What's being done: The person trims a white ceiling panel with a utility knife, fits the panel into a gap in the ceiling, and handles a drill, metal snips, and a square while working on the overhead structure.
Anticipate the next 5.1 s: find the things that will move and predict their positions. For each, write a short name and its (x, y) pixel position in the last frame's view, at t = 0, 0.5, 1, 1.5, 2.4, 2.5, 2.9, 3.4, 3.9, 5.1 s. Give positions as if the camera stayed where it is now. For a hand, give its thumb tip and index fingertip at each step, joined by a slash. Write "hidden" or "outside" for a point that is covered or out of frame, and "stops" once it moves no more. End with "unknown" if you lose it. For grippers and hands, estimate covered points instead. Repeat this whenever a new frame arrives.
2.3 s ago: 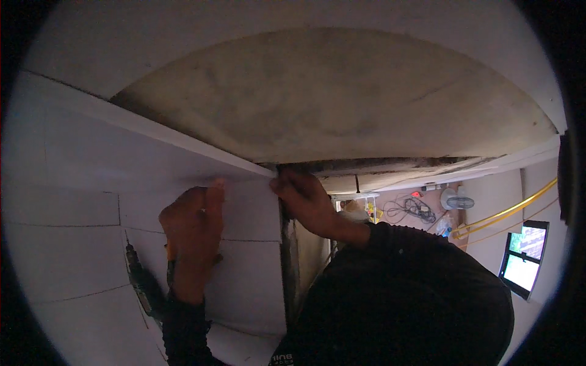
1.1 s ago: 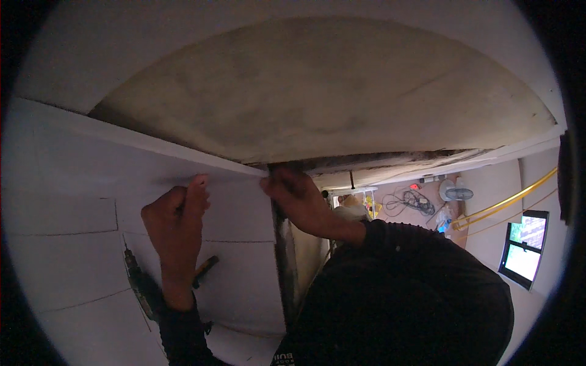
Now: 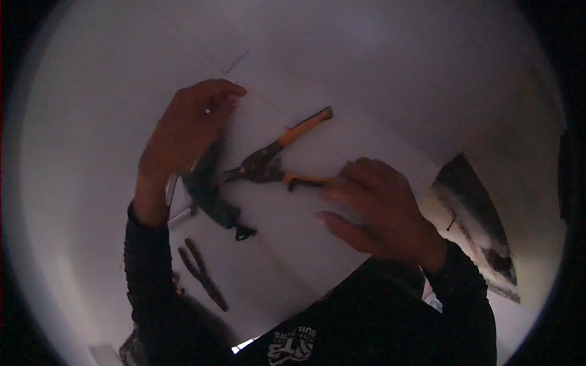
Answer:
green electric drill: (203, 183) (203, 183) (205, 170) (161, 201) stops
black rivet gun with yellow handles: hidden (166, 267) (166, 267) (166, 267) (169, 284) (166, 283) (148, 284) (168, 336) (200, 353) (192, 348)
yellow spirit level: hidden hidden (147, 311) (147, 311) (147, 311) (147, 311) (147, 311) (147, 311) (154, 312) (124, 298)
left hand: (233, 104)/(239, 99) (166, 169)/(169, 160) (185, 200)/(186, 187) (173, 267)/(172, 263) (193, 291)/(189, 286) (190, 290)/(186, 285) (165, 296)/(164, 286) (170, 327)/(160, 324) (200, 349)/(195, 341) (192, 341)/(192, 332)
right hand: (326, 215)/(335, 198) (206, 163)/(194, 147) (230, 147)/(202, 135) (187, 204)/(176, 188) (178, 283)/(180, 270) (172, 283)/(175, 270) (165, 285)/(160, 266) (151, 293)/(160, 287) (160, 302)/(162, 300) (130, 284)/(124, 271)

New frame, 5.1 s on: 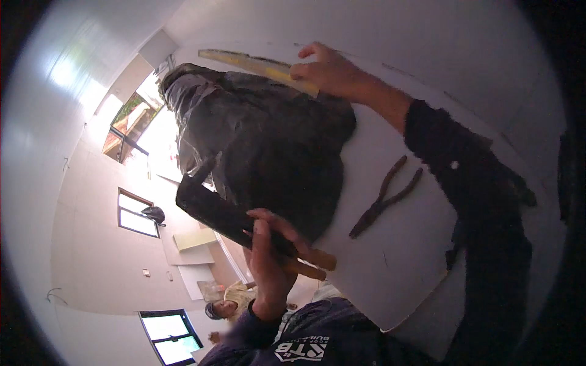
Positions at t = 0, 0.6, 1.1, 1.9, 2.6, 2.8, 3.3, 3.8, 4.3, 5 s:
metal triangle square: (481, 141) (481, 141) (481, 141) (481, 141) (481, 141) (434, 122) (454, 140) (459, 150) (468, 137) (338, 262)
black rivet gun with yellow handles: (247, 231) (220, 271) (252, 281) (278, 287) (263, 296) (258, 296) (261, 296) (274, 294) hidden hidden
yellow spirit level: (261, 69) (194, 231) (145, 189) (240, 271) (250, 278) (252, 281) (256, 281) (256, 281) hidden hidden
left hand: (257, 223)/(271, 214) (159, 260)/(179, 217) (159, 265)/(171, 239) (236, 270)/(247, 263) (248, 281)/(258, 279) (247, 280)/(255, 278) (194, 279)/(195, 278) (370, 292)/(400, 282) (309, 315)/(323, 303) (213, 249)/(253, 179)
right hand: (293, 76)/(303, 58) (260, 269)/(240, 204) (220, 294)/(213, 239) (345, 239)/(340, 222) (435, 105)/(433, 108) (455, 114)/(455, 110) (468, 175)/(473, 158) (458, 179)/(470, 165) (470, 185)/(481, 162) (386, 275)/(401, 256)

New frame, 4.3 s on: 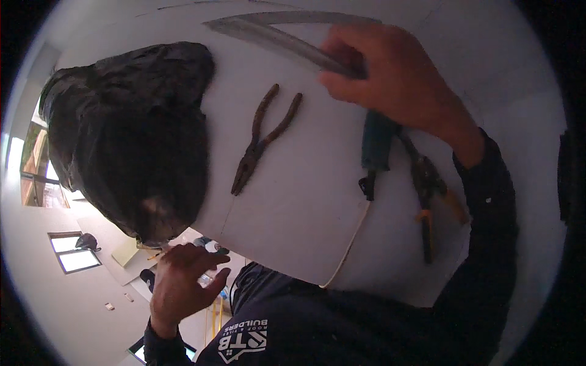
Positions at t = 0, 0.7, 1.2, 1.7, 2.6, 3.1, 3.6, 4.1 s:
orange-handled metal snips: (428, 185) (428, 185) (428, 185) (428, 185) (428, 185) (401, 204) (403, 210) (196, 280)
metal triangle square: (307, 37) (165, 188) (173, 222) (193, 163) (192, 202) (193, 223) (223, 234) (258, 247)
rusty pliers: (259, 145) (259, 145) (240, 153) hidden hidden (171, 238) (195, 239) (253, 254)
left hand: (220, 268)/(226, 252) (88, 223)/(99, 146) (83, 222)/(92, 171) (134, 157)/(165, 121) (138, 154)/(160, 144) (108, 202)/(121, 202) (144, 193)/(160, 193) (147, 205)/(188, 177)
right hand: (325, 83)/(337, 60) (238, 195)/(240, 169) (260, 144)/(256, 135) (218, 120)/(229, 96) (239, 156)/(259, 139) (384, 181)/(398, 168) (395, 182)/(402, 164) (162, 198)/(194, 184)

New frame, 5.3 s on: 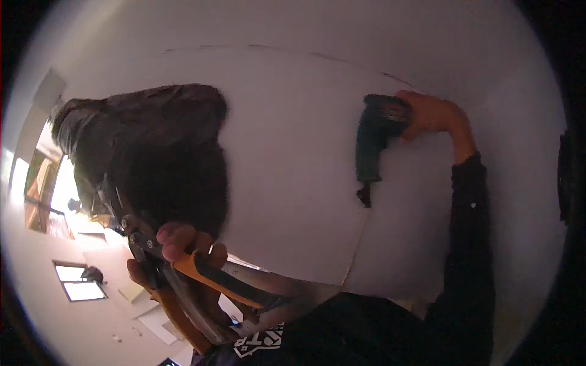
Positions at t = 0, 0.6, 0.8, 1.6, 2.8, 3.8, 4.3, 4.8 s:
green electric drill: (379, 124) (354, 109) (301, 117) (205, 230) (207, 258) (206, 257) (203, 258) (206, 253)
orange-handled metal snips: (160, 256) (144, 278) (133, 285) (167, 279) (193, 279) (174, 272) (173, 272) (178, 269)
metal triangle square: (247, 297) (215, 283) (182, 276) hidden (160, 262) (154, 263) stops
rusty pliers: hidden (197, 288) (175, 286) hidden hidden hidden hidden hidden
left hand: (127, 253)/(157, 215) (123, 289)/(139, 263) (118, 292)/(125, 273) (177, 276)/(186, 276) (189, 270)/(194, 273) (160, 263)/(165, 268) (161, 263)/(165, 267) (165, 263)/(169, 265)
right hand: (406, 142)/(397, 105) (386, 128)/(376, 83) (345, 139)/(319, 80) (178, 273)/(157, 265) (204, 290)/(198, 288) stops

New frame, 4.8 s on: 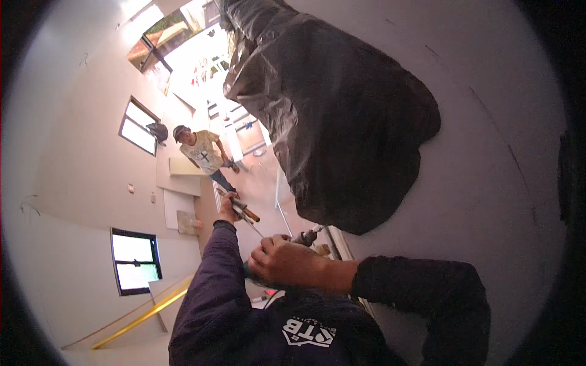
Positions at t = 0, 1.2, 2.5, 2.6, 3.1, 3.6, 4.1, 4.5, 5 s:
green electric drill: (295, 241) (298, 246) (297, 248) (297, 246) (292, 244) (278, 242) (241, 260) (225, 243) (246, 233)
orange-handled metal snips: (240, 207) (248, 234) (245, 231) (246, 228) (255, 204) hidden hidden hidden hidden
metal triangle square: (249, 223) (252, 239) (246, 229) (247, 225) (278, 197) (278, 197) (278, 197) hidden hidden
left hand: (234, 194)/(236, 198) (241, 214)/(244, 219) (229, 218)/(237, 223) (230, 216)/(237, 220) (239, 223)/(247, 228) (253, 259)/(266, 263) (242, 264)/(257, 266) (220, 240)/(233, 241) (240, 222)/(253, 226)
right hand: (264, 270)/(260, 260) (264, 267)/(261, 258) (266, 268)/(262, 260) (266, 267)/(262, 258) (263, 266)/(259, 258) (260, 275)/(251, 268) (256, 298)/(253, 290) (325, 301)/(324, 292) (319, 319)/(319, 306)

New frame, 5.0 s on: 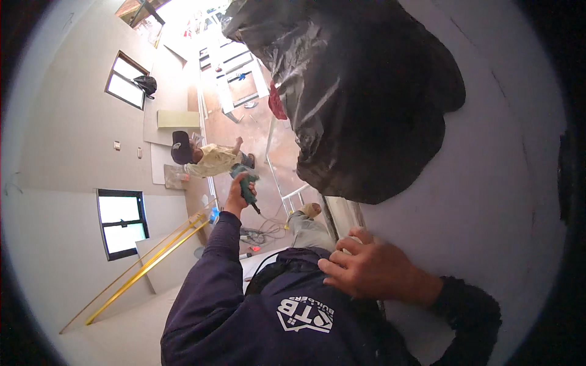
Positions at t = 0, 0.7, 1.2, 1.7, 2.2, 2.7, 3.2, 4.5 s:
green electric drill: (243, 180) (255, 223) (262, 214) (259, 205) (253, 206) (248, 206) (240, 213) (277, 242)
left hand: (238, 168)/(250, 174) (259, 222)/(257, 227) (257, 211)/(256, 217) (246, 197)/(246, 202) (241, 194)/(243, 201) (239, 196)/(241, 203) (233, 205)/(237, 209) (215, 177)/(206, 167)
right hand: (331, 282)/(333, 266) (324, 296)/(325, 282) (335, 292)/(337, 281) (336, 289)/(335, 277) (329, 291)/(331, 279) (329, 287)/(331, 272) (329, 288)/(330, 274) (335, 303)/(340, 299)

